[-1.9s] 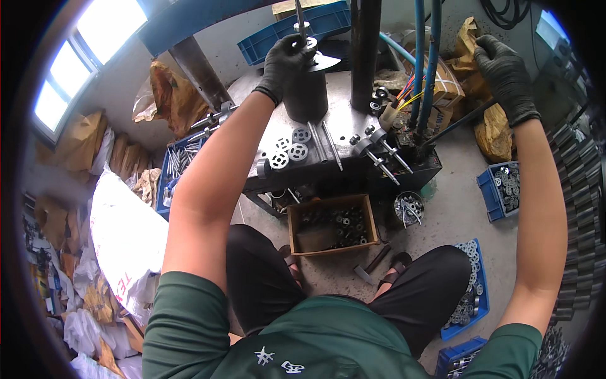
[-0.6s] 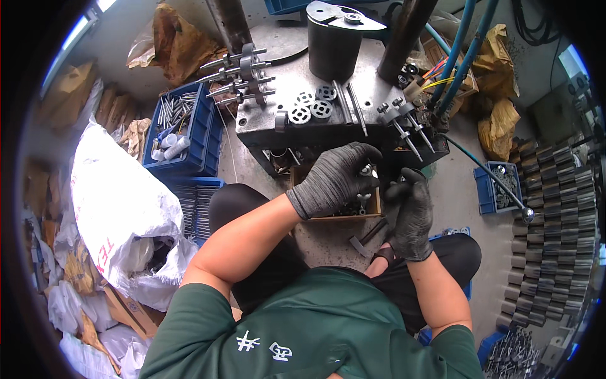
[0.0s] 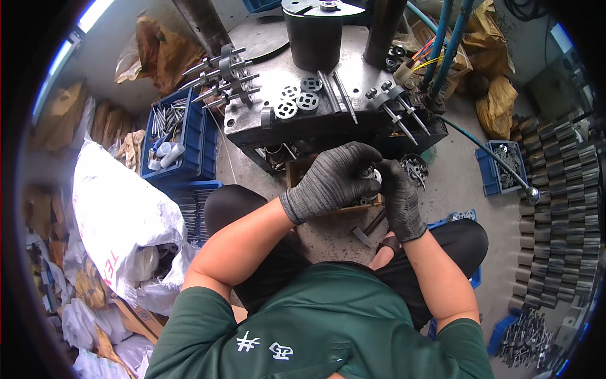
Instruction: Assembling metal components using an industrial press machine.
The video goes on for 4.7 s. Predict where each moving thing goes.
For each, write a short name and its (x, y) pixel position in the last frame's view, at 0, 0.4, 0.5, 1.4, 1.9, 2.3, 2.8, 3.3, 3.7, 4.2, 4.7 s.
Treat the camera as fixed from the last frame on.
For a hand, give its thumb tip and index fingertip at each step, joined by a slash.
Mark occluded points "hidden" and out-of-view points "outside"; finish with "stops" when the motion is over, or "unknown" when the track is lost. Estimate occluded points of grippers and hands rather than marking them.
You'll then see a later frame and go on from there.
steel rotor shaft assembly: (372, 178) (374, 179) (381, 177) (342, 189) (497, 289) (450, 349) (441, 354) hidden hidden hidden hidden
left hand: (373, 183)/(375, 160) (366, 164)/(367, 145) (362, 162)/(360, 145) (312, 173)/(320, 158) (336, 185)/(341, 177) (324, 190)/(331, 182) (316, 186)/(324, 177) unknown
right hand: (395, 164)/(376, 160) (389, 158)/(369, 162) (393, 156)/(376, 160) (362, 161)/(352, 168) (517, 285)/(507, 271) (463, 350)/(460, 346) (443, 352)/(442, 353) (452, 336)/(457, 338) (496, 239)/(499, 230) (419, 178)/(419, 164) (416, 104)/(414, 103)

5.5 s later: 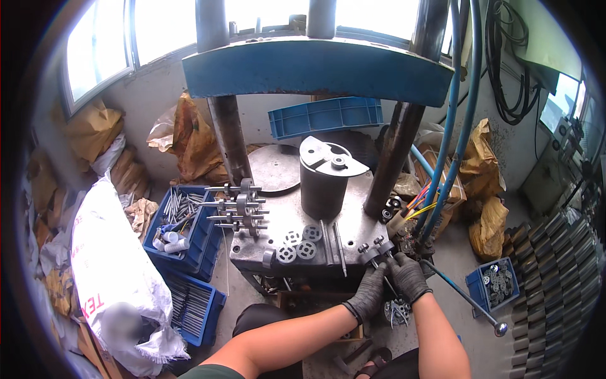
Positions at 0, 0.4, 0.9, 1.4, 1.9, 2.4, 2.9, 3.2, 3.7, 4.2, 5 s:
steel rotor shaft assembly: (371, 258) (383, 271) (365, 276) (366, 310) (353, 302) (348, 295) (333, 250) (286, 238) (275, 233) (275, 231) (289, 232)
small round steel bushing: (338, 162) (338, 162) (338, 162) (338, 162) (338, 162) (338, 162) (338, 162) (338, 162) (343, 166) (346, 191) (351, 228)
left hand: (381, 261)/(386, 264) (380, 284)/(385, 296) (362, 299)/(366, 293) (363, 303)/(363, 291) (358, 305)/(356, 283) (342, 286)/(338, 266) (317, 252)/(329, 240) (261, 221)/(277, 219) (247, 218)/(262, 218) (248, 217)/(264, 219) (270, 233)/(284, 213)
right hand: (389, 259)/(392, 262) (390, 259)/(392, 259) (391, 260)/(392, 257) (386, 278)/(361, 286) (377, 294)/(367, 278) (355, 314)/(342, 303) (340, 274)/(341, 268) (319, 212)/(332, 197) (346, 169)/(347, 158) (330, 324)/(323, 317) (357, 192)/(361, 178)

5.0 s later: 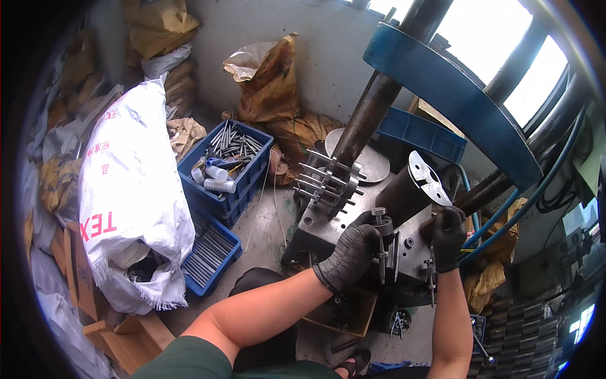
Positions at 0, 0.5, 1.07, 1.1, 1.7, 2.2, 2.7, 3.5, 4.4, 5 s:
steel rotor shaft assembly: (382, 230) (393, 242) (400, 307) (400, 309) (405, 315) (446, 206) hidden hidden hidden hidden
slotted semicircular steel plate: (428, 181) (424, 178) (408, 287) (407, 287) (405, 295) (478, 203) (437, 170) (413, 172) (421, 178) (421, 178)
long steel punch rod: (396, 258) (396, 258) (396, 258) (396, 258) (396, 258) (396, 258) (396, 258) (395, 258) (401, 265) (418, 231)
press lever with ball knob: (480, 347) (480, 347) (480, 347) (480, 347) (480, 347) (480, 347) (480, 347) (480, 347) (480, 347) (479, 326)
left hand: (376, 227)/(387, 212) (396, 230)/(401, 221) (402, 292)/(404, 293) (402, 296)/(403, 296) (408, 316)/(408, 304) (403, 275)/(404, 259) (408, 277)/(410, 278) (396, 283)/(396, 288) (402, 282)/(401, 283) (415, 260)/(416, 252)
right hand: (434, 217)/(442, 208) (418, 203)/(431, 176) (395, 316)/(412, 290) (394, 318)/(411, 291) (387, 323)/(407, 292) (453, 216)/(488, 189) (435, 189)/(442, 156) (407, 163)/(413, 156) (454, 193)/(457, 184) (467, 349)/(472, 336)

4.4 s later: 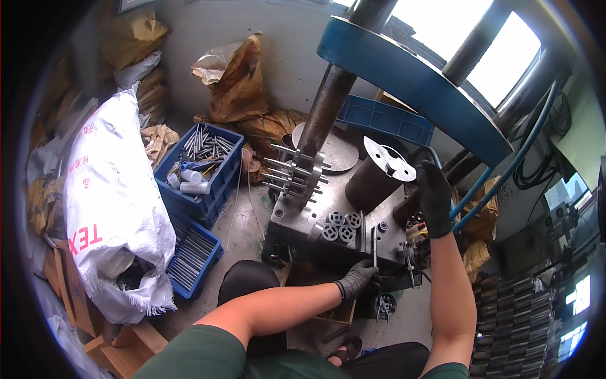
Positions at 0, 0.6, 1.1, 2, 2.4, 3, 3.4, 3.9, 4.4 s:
long steel punch rod: (375, 248) (388, 215) (381, 125) (389, 128) stops
press lever with ball knob: (426, 278) (439, 291) (438, 290) (430, 305) (435, 300) (436, 300) (438, 301) (437, 305) (437, 306)
left hand: (378, 266)/(378, 266) (386, 242)/(386, 234) (381, 147)/(382, 140) (383, 150)/(384, 144) stops
right hand: (418, 173)/(421, 165) (453, 326)/(456, 313) (450, 323)/(452, 311) (426, 347)/(426, 343) (440, 340)/(441, 330) (438, 342)/(437, 331) (441, 339)/(442, 328) (436, 347)/(435, 336) (431, 348)/(431, 337)

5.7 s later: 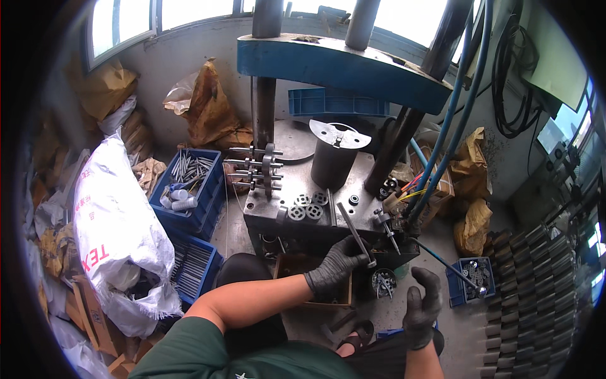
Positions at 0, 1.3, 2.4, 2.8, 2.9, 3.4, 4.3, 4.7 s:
long steel punch rod: (354, 232) (329, 222) stops
left hand: (368, 253)/(366, 243) (361, 291)/(360, 281) (358, 286)/(356, 275) (364, 287)/(361, 277) (367, 287)/(361, 277) (369, 289)/(367, 278) (365, 298)/(365, 288) (350, 295)/(353, 284)
right hand: (412, 285)/(416, 270) (371, 287)/(358, 280) (370, 274)/(358, 268) (372, 275)/(357, 271) (375, 274)/(359, 271) (380, 283)/(368, 274) (358, 280)/(343, 277) (380, 295)/(379, 292)

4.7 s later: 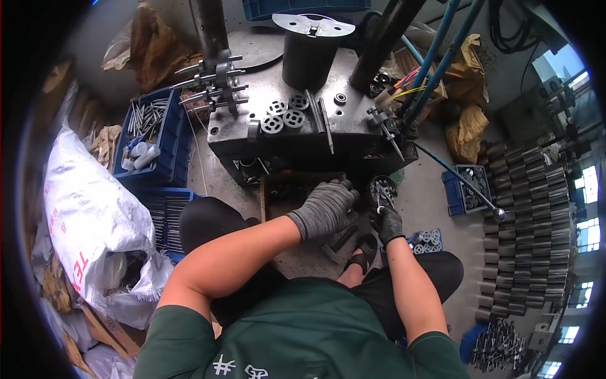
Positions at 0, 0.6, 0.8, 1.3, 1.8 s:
left hand: (351, 215)/(352, 200) (351, 223)/(351, 206) (348, 211)/(346, 195) (341, 104)/(339, 100) (335, 83)/(337, 83)
right hand: (380, 206)/(378, 203) (398, 197)/(400, 191) (384, 194)/(381, 190) (363, 80)/(361, 61) (337, 49)/(313, 23)

